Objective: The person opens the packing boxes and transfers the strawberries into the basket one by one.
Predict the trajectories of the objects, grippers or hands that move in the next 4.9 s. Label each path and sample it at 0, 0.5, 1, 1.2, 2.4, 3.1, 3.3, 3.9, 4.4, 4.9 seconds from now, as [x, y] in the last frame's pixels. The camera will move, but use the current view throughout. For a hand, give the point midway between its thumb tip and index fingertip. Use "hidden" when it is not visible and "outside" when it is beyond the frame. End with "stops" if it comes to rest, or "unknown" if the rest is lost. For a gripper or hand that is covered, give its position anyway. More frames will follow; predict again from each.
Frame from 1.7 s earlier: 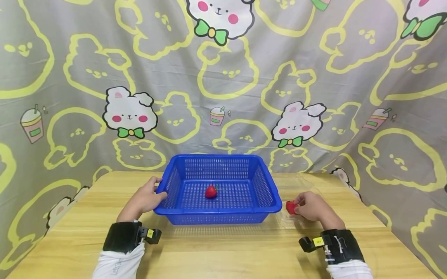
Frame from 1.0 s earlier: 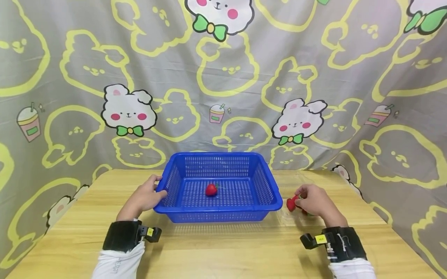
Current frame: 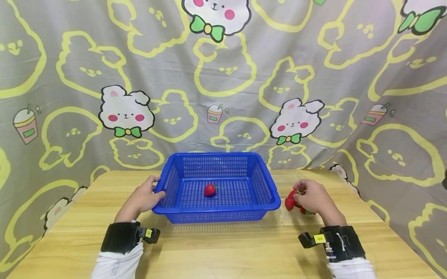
small red strawberry: [293, 194] [293, 192] [291, 190] [290, 187] [286, 180] [275, 175] [269, 173] [255, 173] [245, 178] [236, 183]
right hand: [296, 194] [295, 193] [294, 189] [292, 187] [288, 179] [276, 174] [271, 173] [258, 171] [246, 176] [237, 182]

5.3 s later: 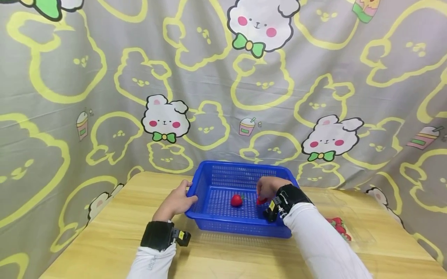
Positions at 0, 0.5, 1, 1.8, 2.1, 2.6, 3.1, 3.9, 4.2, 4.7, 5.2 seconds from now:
small red strawberry: [261, 201] [261, 207] stops
right hand: [262, 201] [264, 207] [260, 210] [260, 196] [264, 185] [293, 181] [328, 189] [319, 218] [318, 221] stops

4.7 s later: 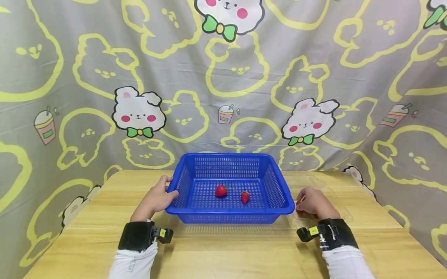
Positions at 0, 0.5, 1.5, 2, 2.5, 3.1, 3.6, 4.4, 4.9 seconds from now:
small red strawberry: [300, 208] [300, 208] [300, 205] [301, 204] [301, 203] [302, 201] [302, 200] stops
right hand: [301, 208] [300, 206] [301, 202] [301, 201] [301, 200] [302, 198] [303, 196] [303, 194] [303, 193]

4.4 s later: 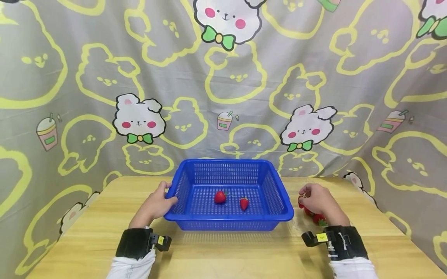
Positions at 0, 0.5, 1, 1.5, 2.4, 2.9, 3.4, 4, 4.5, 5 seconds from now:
small red strawberry: [301, 203] [301, 202] [300, 200] [299, 199] [298, 196] [298, 193] [295, 190] [289, 187] [284, 185] [276, 183]
right hand: [303, 199] [302, 198] [302, 196] [301, 194] [301, 193] [301, 189] [298, 187] [291, 184] [285, 181] [277, 179]

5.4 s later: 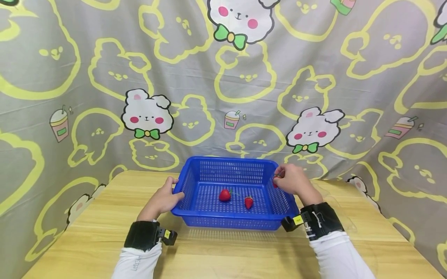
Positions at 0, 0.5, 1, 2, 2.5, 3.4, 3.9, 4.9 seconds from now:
small red strawberry: [276, 183] [269, 180] [262, 179] [255, 184] [256, 191] [255, 196] stops
right hand: [277, 179] [270, 176] [263, 175] [258, 181] [259, 188] [260, 188] [254, 182] [278, 166]

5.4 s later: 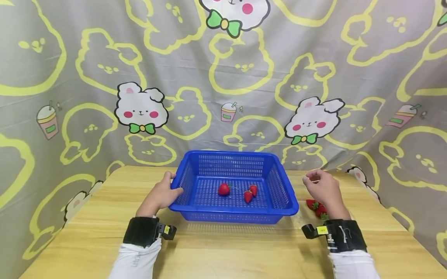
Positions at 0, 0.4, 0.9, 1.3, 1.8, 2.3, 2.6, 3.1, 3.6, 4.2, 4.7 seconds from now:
red strawberry with green leaves: [312, 204] [312, 204] [312, 204] [311, 204] [310, 203] [309, 203] [309, 202] [309, 200] [308, 199] [307, 197] [305, 196]
right hand: [307, 178] [309, 189] [311, 198] [311, 201] [312, 207] [312, 207] [311, 205] [310, 204] [308, 202] stops

